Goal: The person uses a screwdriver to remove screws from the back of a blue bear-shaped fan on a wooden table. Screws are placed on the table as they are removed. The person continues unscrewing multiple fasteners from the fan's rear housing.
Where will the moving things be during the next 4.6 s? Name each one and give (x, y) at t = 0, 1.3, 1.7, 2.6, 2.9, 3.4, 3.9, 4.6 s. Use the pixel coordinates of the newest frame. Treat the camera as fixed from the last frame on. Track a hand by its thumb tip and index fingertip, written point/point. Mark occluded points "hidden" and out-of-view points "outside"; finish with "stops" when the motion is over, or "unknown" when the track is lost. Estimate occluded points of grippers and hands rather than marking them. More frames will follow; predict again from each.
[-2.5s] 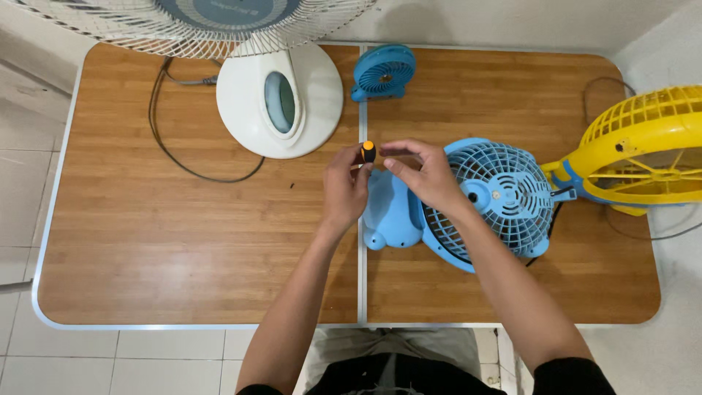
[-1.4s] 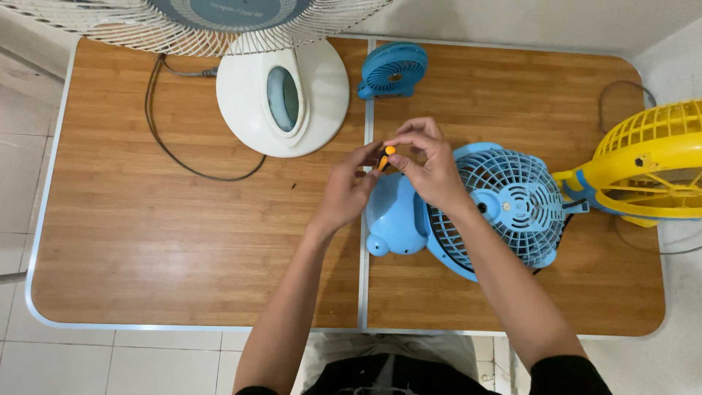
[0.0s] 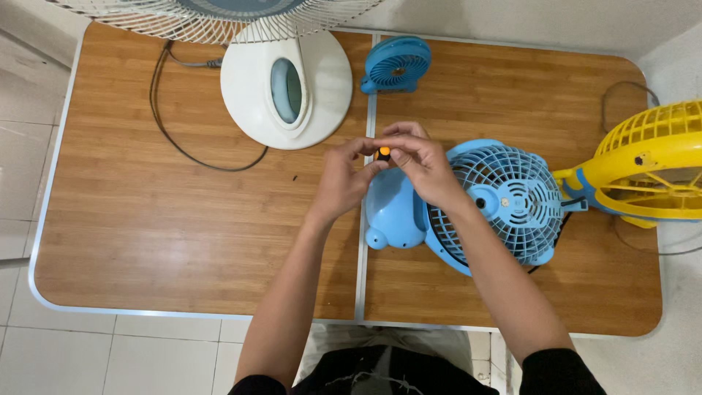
right hand: (391, 153)/(377, 145) (384, 159)/(382, 148) (394, 152)/(383, 147) (389, 163)/(387, 146) (387, 158)/(377, 147) (381, 166)/(389, 149) (391, 153)/(381, 144) (393, 152)/(381, 141)

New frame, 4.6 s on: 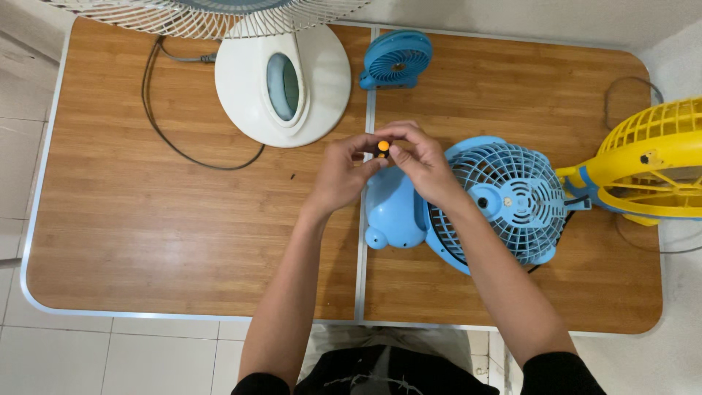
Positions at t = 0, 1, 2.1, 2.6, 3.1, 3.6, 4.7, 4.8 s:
right hand: (390, 148)/(378, 137) (381, 157)/(391, 140) (387, 148)/(374, 133) (387, 149)/(382, 138) (379, 156)/(382, 142) (380, 160)/(386, 134) (389, 155)/(375, 134) (382, 161)/(385, 132)

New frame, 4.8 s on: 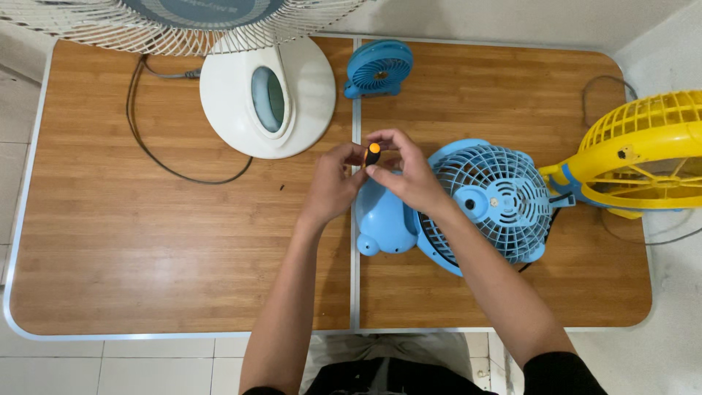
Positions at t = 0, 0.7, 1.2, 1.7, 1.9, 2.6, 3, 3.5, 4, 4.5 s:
black and orange screwdriver: (372, 155) (377, 153) (381, 150) (369, 142) (354, 143) (339, 159) (359, 161) (398, 184) (384, 208) (376, 199)
light blue bear-shaped fan: (464, 205) (464, 205) (464, 205) (464, 205) (460, 207) (467, 211) (469, 209) (473, 215) (472, 217) (467, 200)
left hand: (369, 170)/(368, 154) (362, 182)/(366, 172) (361, 180)/(361, 178) (328, 178)/(324, 165) (297, 181)/(298, 165) (276, 184)/(279, 169) (320, 183)/(315, 155) (400, 204)/(398, 184) (400, 217)/(387, 205) (388, 207)/(382, 199)
right hand: (370, 171)/(371, 142) (380, 155)/(367, 141) (386, 152)/(375, 136) (368, 145)/(361, 126) (351, 149)/(345, 128) (337, 161)/(331, 145) (357, 166)/(356, 147) (397, 196)/(393, 171) (437, 229)/(437, 209) (436, 215)/(446, 190)

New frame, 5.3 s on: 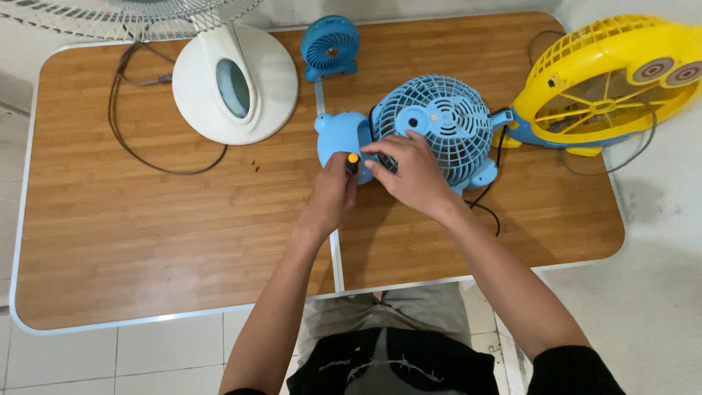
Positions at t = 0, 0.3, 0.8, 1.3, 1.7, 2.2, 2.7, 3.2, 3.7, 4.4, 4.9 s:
left hand: (356, 173)/(352, 158) (354, 174)/(356, 157) (357, 174)/(364, 147) (362, 173)/(363, 154) (365, 169)/(356, 157) (360, 172)/(366, 149) (370, 167)/(357, 155) (363, 172)/(360, 151) (362, 172)/(363, 144) (369, 169)/(350, 156) (365, 178)/(360, 160)

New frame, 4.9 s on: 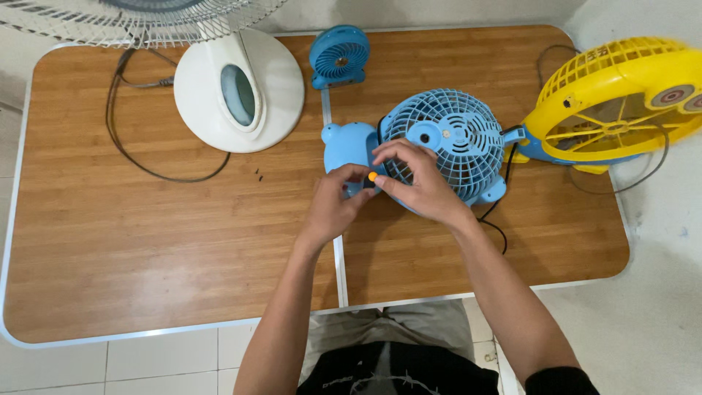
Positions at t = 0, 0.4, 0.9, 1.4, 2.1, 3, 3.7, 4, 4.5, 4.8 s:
black and orange screwdriver: (371, 179) (372, 179) (369, 179) (370, 176) (356, 172) (262, 178) (255, 187) (252, 184) (263, 183) (297, 176)
small dark screw: hidden hidden hidden hidden hidden (306, 178) (267, 182) (266, 181) (273, 179) (277, 178)
left hand: (372, 192)/(368, 174) (373, 196)/(368, 173) (372, 190)/(362, 174) (371, 189)/(370, 167) (362, 184)/(359, 166) (267, 176)/(260, 165) (258, 182)/(254, 179) (255, 183)/(252, 175) (267, 179)/(260, 171) (303, 176)/(298, 169)
right hand: (375, 181)/(377, 167) (374, 185)/(366, 173) (372, 188)/(381, 168) (375, 181)/(363, 170) (383, 185)/(381, 172) (309, 184)/(305, 175) (272, 183)/(269, 174) (272, 183)/(269, 174) (288, 186)/(283, 175) (316, 183)/(313, 173)

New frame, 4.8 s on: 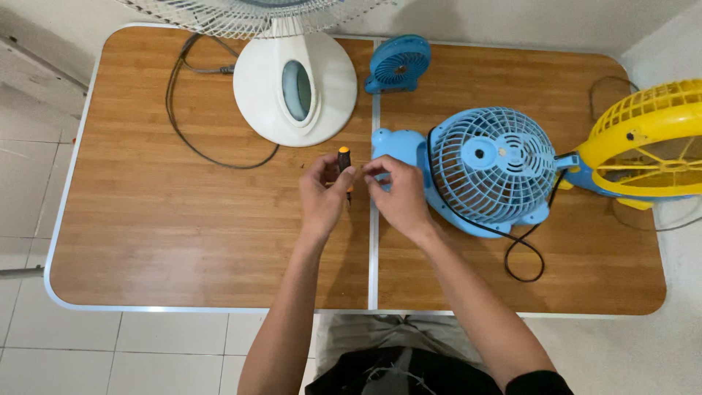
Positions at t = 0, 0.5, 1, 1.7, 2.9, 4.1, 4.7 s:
black and orange screwdriver: (346, 168) (420, 174) (471, 185) (451, 181) (549, 179) (540, 181) (544, 183)
light blue bear-shaped fan: (474, 170) (474, 170) (479, 158) (450, 144) (475, 143) stops
left hand: (352, 169)/(347, 161) (429, 176)/(423, 163) (477, 190)/(471, 175) (454, 190)/(450, 173) (561, 193)/(567, 172) (548, 193)/(550, 177) (556, 190)/(556, 176)
right hand: (366, 176)/(365, 166) (497, 196)/(499, 186) (515, 227)/(551, 181) (492, 217)/(504, 169) (526, 199)/(524, 194) (526, 198)/(525, 185) (533, 203)/(525, 189)

